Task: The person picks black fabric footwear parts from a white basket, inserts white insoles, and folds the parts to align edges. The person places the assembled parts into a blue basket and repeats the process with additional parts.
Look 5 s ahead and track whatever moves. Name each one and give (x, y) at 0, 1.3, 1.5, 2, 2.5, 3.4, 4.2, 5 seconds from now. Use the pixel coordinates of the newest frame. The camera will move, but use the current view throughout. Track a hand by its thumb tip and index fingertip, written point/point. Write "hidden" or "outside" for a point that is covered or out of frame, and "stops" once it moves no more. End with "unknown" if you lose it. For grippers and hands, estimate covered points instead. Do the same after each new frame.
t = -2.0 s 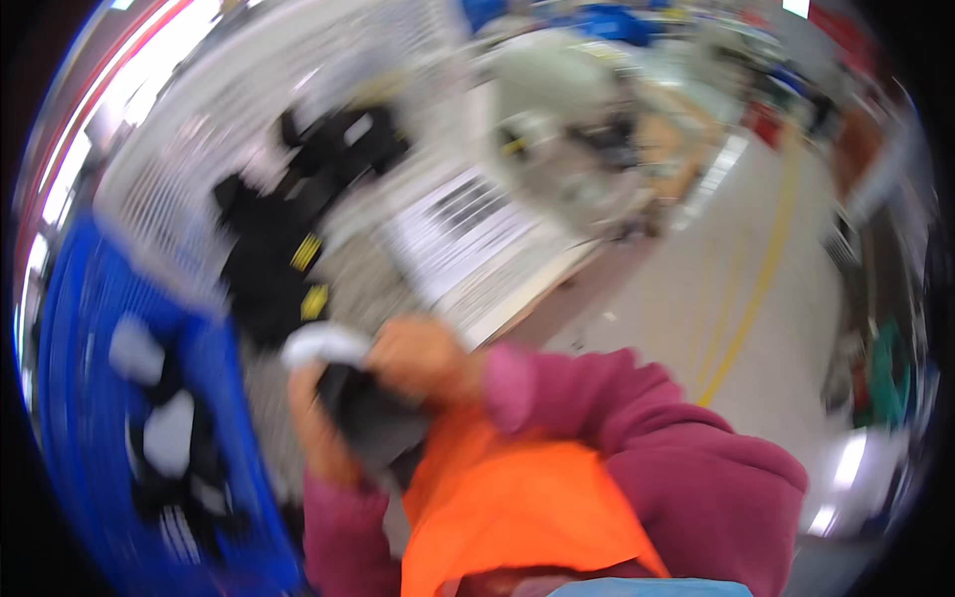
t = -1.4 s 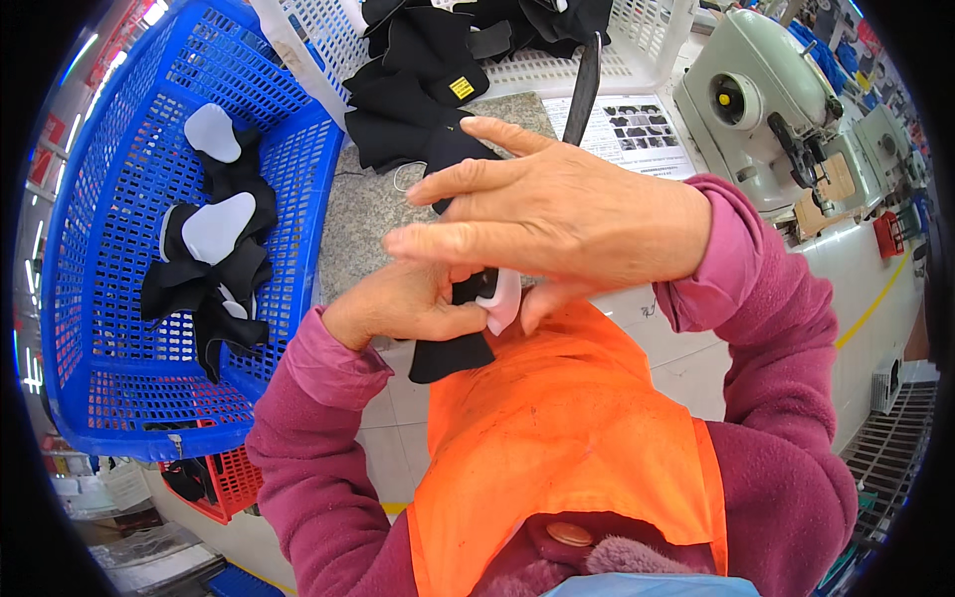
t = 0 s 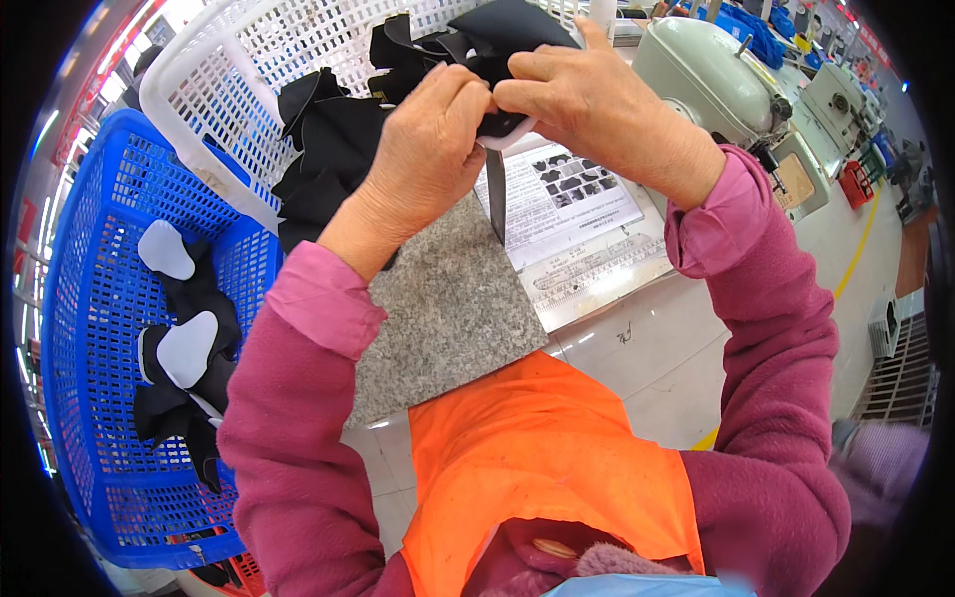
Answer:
black fabric shoe part with white padding: (500, 67) (499, 130) (497, 164) (497, 169) (507, 167) (517, 179) (511, 177) (507, 180)
left hand: (472, 134)/(485, 113) (463, 95)/(469, 116) (472, 120)/(478, 135) (474, 111)/(485, 127) (471, 111)/(472, 137) (477, 118)/(478, 150) (489, 110)/(478, 132) (511, 221)/(482, 220)
right hand: (529, 109)/(509, 105) (534, 129)/(545, 135) (531, 161)/(541, 168) (536, 167)/(536, 165) (546, 170)/(555, 172) (538, 208)/(542, 206) (526, 218)/(534, 206) (528, 136)/(546, 158)

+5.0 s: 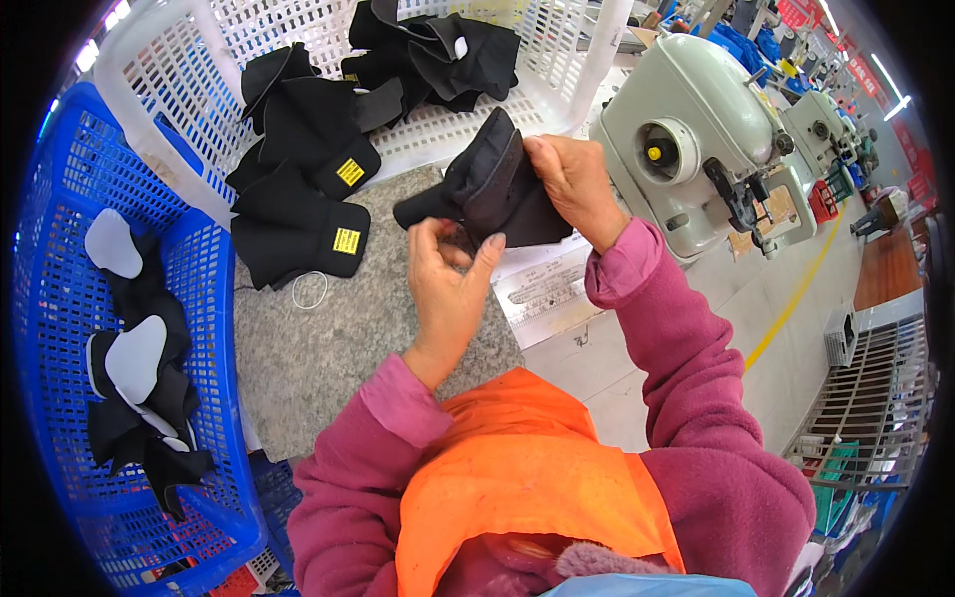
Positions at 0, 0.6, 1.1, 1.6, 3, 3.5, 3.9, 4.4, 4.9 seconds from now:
black fabric shoe part with white padding: (492, 187) (465, 195) (467, 196) (498, 193) (511, 175) (504, 190) (503, 186) (500, 191) (495, 183)
left hand: (494, 233)/(459, 228) (411, 179)/(442, 170) (419, 180)/(437, 189) (460, 137)/(446, 162) (460, 92)/(452, 136) (485, 101)/(466, 137) (478, 106)/(460, 138) (476, 93)/(456, 142) (483, 83)/(460, 126)
right hand: (522, 141)/(537, 166) (509, 220)/(522, 223) (504, 202)/(521, 217) (505, 211)/(525, 227) (508, 231)/(527, 245) (488, 241)/(506, 256) (499, 247)/(501, 242) (538, 222)/(571, 195) (525, 208)/(549, 209)

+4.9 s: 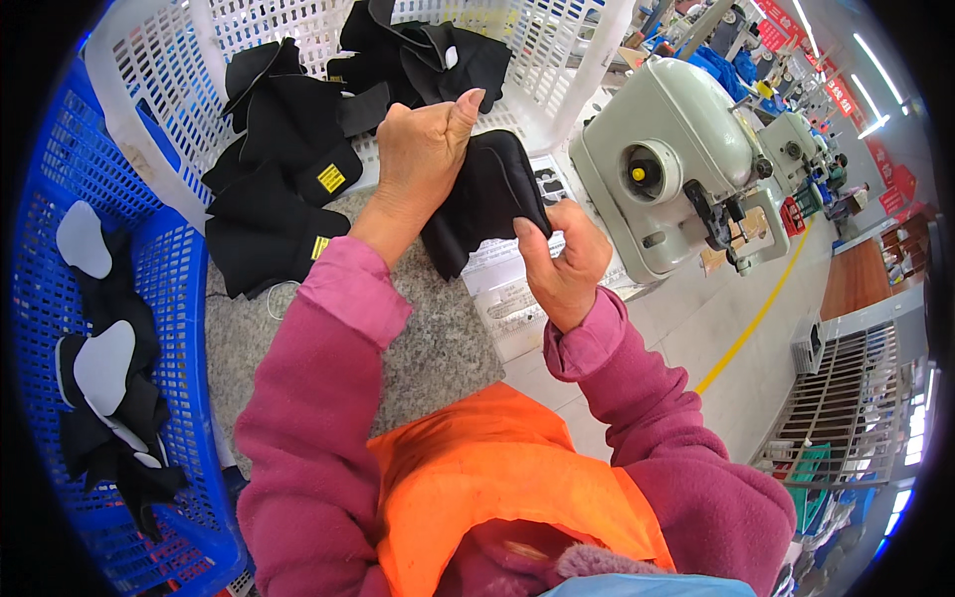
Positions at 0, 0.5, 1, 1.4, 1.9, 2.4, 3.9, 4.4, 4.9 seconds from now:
left hand: (482, 96)/(452, 137) (462, 102)/(446, 134) (463, 139)/(453, 163) (451, 143)/(446, 178) (441, 126)/(436, 146) (471, 66)/(473, 138) (493, 80)/(475, 134) (496, 81)/(477, 136) (512, 105)/(483, 134)
right hand: (514, 224)/(538, 226) (523, 179)/(548, 167) (486, 285)/(516, 263) (494, 271)/(515, 291) (478, 259)/(500, 278) (477, 259)/(505, 274) (485, 248)/(513, 268) (489, 255)/(520, 273) (489, 253)/(521, 270)

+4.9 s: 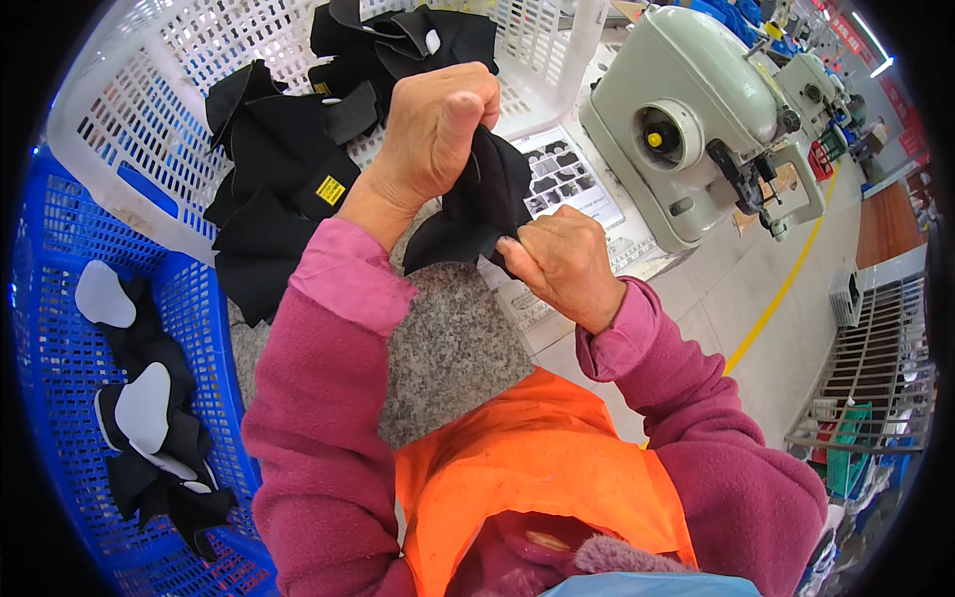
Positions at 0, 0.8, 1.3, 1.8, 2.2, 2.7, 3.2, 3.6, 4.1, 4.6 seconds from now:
black fabric shoe part with white padding: (480, 206) (492, 219) (507, 241) (481, 217) (483, 217) (486, 216) (481, 224) (494, 227) (495, 233) (490, 236)
left hand: (478, 96)/(469, 125) (553, 171)/(504, 158) (524, 147)/(514, 126) (487, 310)/(476, 264) (472, 302)/(483, 280) (481, 297)/(490, 281) (440, 104)/(471, 113) (433, 60)/(480, 121) (430, 72)/(461, 138) (434, 71)/(465, 136)
right hand: (500, 249)/(536, 263) (496, 256)/(542, 270) (542, 257)/(559, 228) (523, 267)/(517, 186) (534, 244)/(515, 186) (532, 221)/(519, 201) (518, 236)/(518, 200) (530, 218)/(527, 199) (538, 227)/(544, 189) (519, 256)/(555, 242)

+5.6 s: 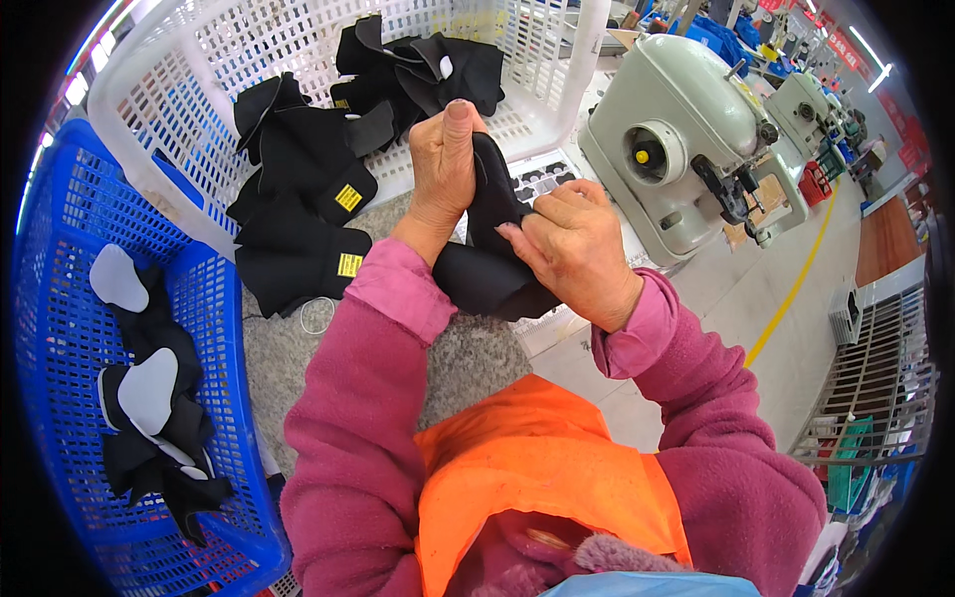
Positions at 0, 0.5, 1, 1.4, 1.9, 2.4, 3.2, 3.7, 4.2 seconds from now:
black fabric shoe part with white padding: (491, 231) (487, 229) (488, 225) (478, 227) (479, 239) (477, 246) (484, 235) (480, 210) (513, 211)
left hand: (451, 97)/(474, 149) (452, 81)/(462, 138) (450, 85)/(463, 141) (497, 98)/(496, 125) (546, 126)/(511, 147) (515, 174)/(517, 156) (447, 133)/(464, 129) (450, 129)/(457, 163) (472, 130)/(464, 162)
right hand: (510, 235)/(535, 241) (504, 217)/(532, 234) (506, 214)/(533, 233) (496, 224)/(524, 237) (495, 224)/(531, 241) (496, 236)/(523, 249) (502, 242)/(531, 256) (502, 230)/(532, 246) (515, 254)/(523, 245)

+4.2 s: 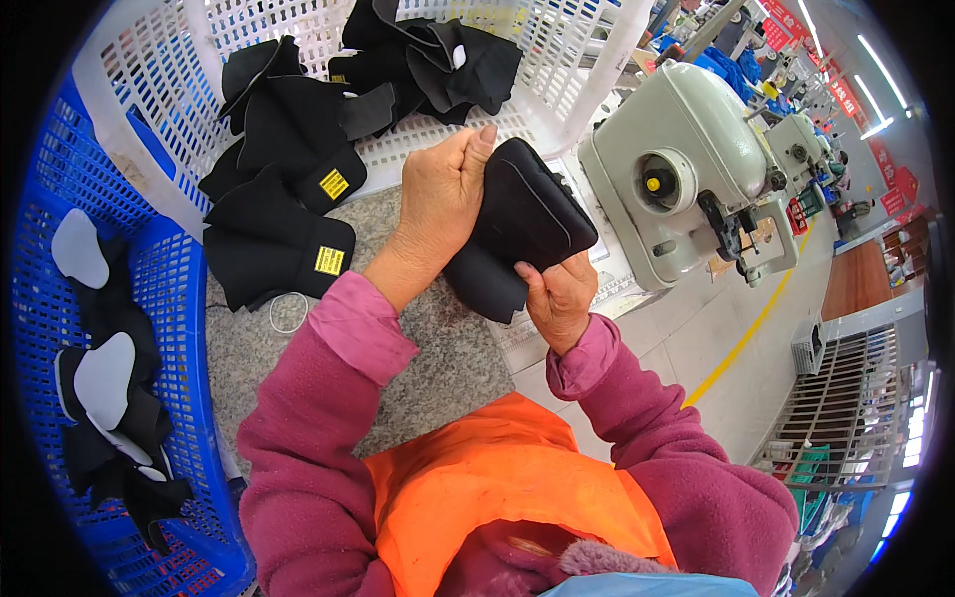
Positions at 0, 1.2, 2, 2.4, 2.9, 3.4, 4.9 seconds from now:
black fabric shoe part with white padding: (518, 224) (518, 219) (497, 218) (493, 211) (495, 218) (501, 225) (406, 479)
left hand: (492, 131)/(473, 163) (500, 131)/(485, 151) (466, 141)/(477, 163) (461, 146)/(474, 170) (460, 155)/(473, 179) (458, 157)/(473, 175) (293, 510)/(212, 363)
right hand: (511, 268)/(522, 259) (503, 262)/(506, 253) (510, 249)/(540, 273) (503, 246)/(531, 267) (504, 251)/(530, 266) (531, 280)/(531, 265) (623, 300)/outside

